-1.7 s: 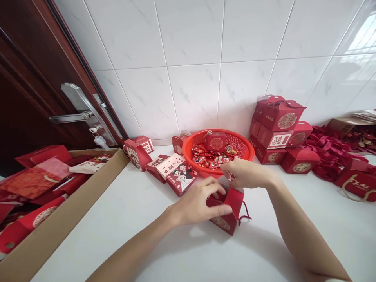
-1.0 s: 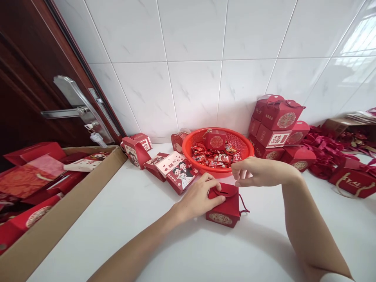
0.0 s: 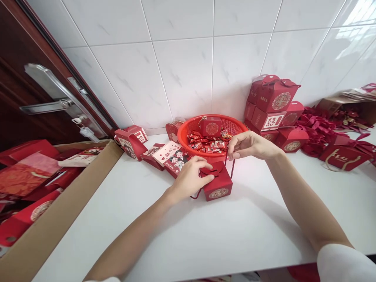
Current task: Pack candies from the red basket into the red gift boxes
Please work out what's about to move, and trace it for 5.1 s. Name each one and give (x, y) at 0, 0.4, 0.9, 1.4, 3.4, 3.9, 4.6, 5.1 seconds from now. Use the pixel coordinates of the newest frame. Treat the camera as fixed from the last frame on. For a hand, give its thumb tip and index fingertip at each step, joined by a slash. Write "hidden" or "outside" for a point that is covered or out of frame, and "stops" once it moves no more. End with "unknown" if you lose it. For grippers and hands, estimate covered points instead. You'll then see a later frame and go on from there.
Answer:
red gift box with cord handles: (216, 182) (221, 179) (256, 164) (269, 147) (277, 141) stops
red gift box with white label: hidden hidden hidden hidden hidden hidden (194, 181) (220, 182)
left hand: (214, 175)/(213, 169) (223, 154)/(223, 145) (223, 158)/(222, 149) (209, 161)/(207, 158) unknown
right hand: (234, 158)/(231, 154) (217, 163)/(230, 162) (256, 130)/(260, 135) (272, 129)/(276, 132) (243, 146)/(240, 144) (231, 167)/(225, 159) (227, 151)/(216, 148) (231, 173)/(220, 168)

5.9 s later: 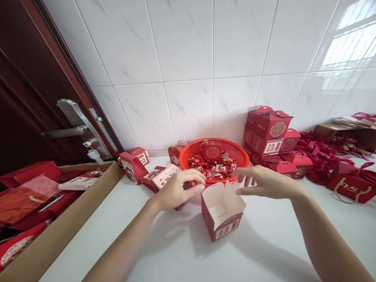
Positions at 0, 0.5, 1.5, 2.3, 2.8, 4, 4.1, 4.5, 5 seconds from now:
small red gift box with gold emblem: (211, 151) (211, 151) (163, 144) (158, 155) stops
red and white candy packet: hidden hidden hidden hidden (210, 159) (224, 151) (224, 151) (225, 151) (225, 146)
left hand: (203, 185)/(203, 188) (207, 156)/(204, 146) (149, 143)/(150, 142) (207, 161)/(209, 157) (212, 162)/(211, 162) (212, 158)/(211, 158) unknown
right hand: (236, 190)/(232, 183) (222, 154)/(222, 154) (222, 153)/(222, 153) (222, 152)/(223, 153) (223, 152)/(223, 152) (221, 150)/(228, 152) (221, 150)/(228, 152) (222, 151)/(228, 151) (223, 146)/(223, 148)

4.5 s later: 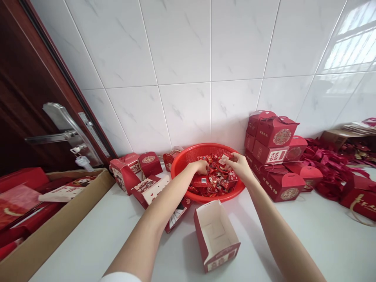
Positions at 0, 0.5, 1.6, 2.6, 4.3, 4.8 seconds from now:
red and white candy packet: (224, 160) (224, 154) (228, 153) (228, 151) (233, 150) (232, 151)
left hand: (209, 173)/(208, 172) (218, 156)/(220, 155) (210, 173)/(213, 173) (217, 179)/(218, 175) (218, 172)/(218, 171) (223, 158)/(219, 160)
right hand: (220, 159)/(227, 159) (221, 154)/(222, 156) (229, 154)/(231, 148) (228, 155)/(231, 152) (232, 154)/(234, 152) (231, 151)/(234, 151)

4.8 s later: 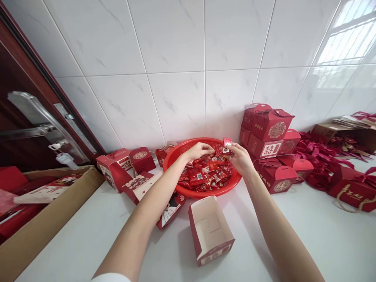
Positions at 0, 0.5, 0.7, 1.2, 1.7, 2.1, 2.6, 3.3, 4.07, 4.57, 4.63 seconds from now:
red and white candy packet: (227, 145) (227, 145) (226, 146) (225, 146) (226, 146) (226, 146) (227, 142) (224, 156) (214, 172) (206, 209) (206, 214)
bunch of red wrapped candies: hidden hidden hidden hidden hidden (223, 167) (210, 158) (203, 194) (198, 211) (190, 264) (190, 264)
left hand: (217, 152)/(214, 155) (214, 188)/(222, 183) (215, 191)/(222, 188) (222, 179)/(223, 181) (216, 166)/(222, 167) (218, 174)/(229, 174) (209, 152)/(211, 151) (203, 188)/(207, 177) (205, 208)/(204, 207) unknown
right hand: (226, 145)/(228, 145) (225, 146)/(228, 147) (224, 146)/(228, 146) (224, 146)/(228, 146) (225, 146)/(228, 146) (225, 146)/(229, 146) (227, 141)/(228, 143) (222, 160)/(225, 154) (212, 180)/(217, 171) (204, 211)/(200, 208) (204, 217)/(197, 209)

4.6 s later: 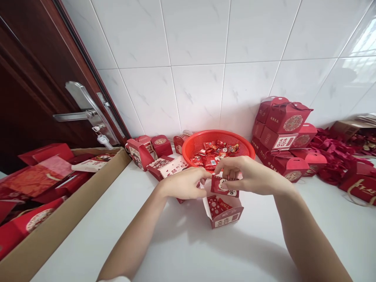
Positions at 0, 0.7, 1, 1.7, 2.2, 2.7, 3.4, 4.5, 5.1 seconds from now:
red gift box with white label: (223, 207) (221, 206) (222, 206) (221, 208) (225, 209) (222, 214) (305, 142) (298, 147) (298, 147)
red and white candy packet: (223, 185) (220, 206) hidden hidden hidden hidden hidden hidden hidden
left hand: (207, 194)/(214, 191) (202, 195)/(211, 183) (211, 195)/(210, 187) (215, 200)/(210, 189) (224, 205)/(216, 201) (222, 204)/(220, 197) (216, 189)/(214, 179) (212, 193)/(212, 184) (161, 154)/(158, 154)
right hand: (223, 186)/(216, 181) (236, 207)/(230, 190) (236, 195)/(239, 196) (229, 223)/(228, 207) (229, 200)/(236, 195) (210, 211)/(221, 194) (297, 132)/(305, 130) (285, 135)/(289, 123) (248, 154)/(246, 155)

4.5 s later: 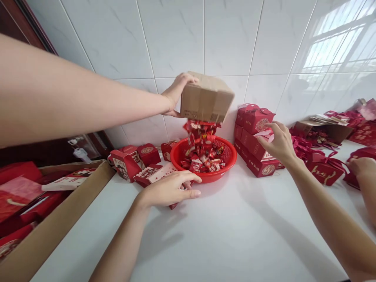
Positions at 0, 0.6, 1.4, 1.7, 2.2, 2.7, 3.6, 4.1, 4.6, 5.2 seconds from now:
bride-and-groom print gift box: (164, 175) (164, 175) (178, 191) (175, 191) (202, 203) (200, 196) (201, 202) stops
red patterned candy packets: hidden hidden hidden hidden hidden hidden (212, 144) (212, 141) (220, 144) (220, 145)
left hand: (201, 192)/(201, 185) (149, 163)/(147, 163) (170, 181)/(156, 181) (176, 180)/(158, 182) (210, 201)/(205, 204) (187, 178)/(193, 175) (189, 167)/(193, 162) (201, 149)/(206, 146) (211, 151)/(208, 157) (212, 148)/(216, 145)
right hand: (258, 136)/(260, 126) (230, 155)/(229, 156) (209, 157)/(211, 161) (201, 172)/(207, 177) (199, 193)/(206, 195) (207, 177)/(212, 183) (208, 144)/(209, 141) (211, 142)/(209, 142) (218, 138)/(217, 137) (215, 141)/(217, 141)

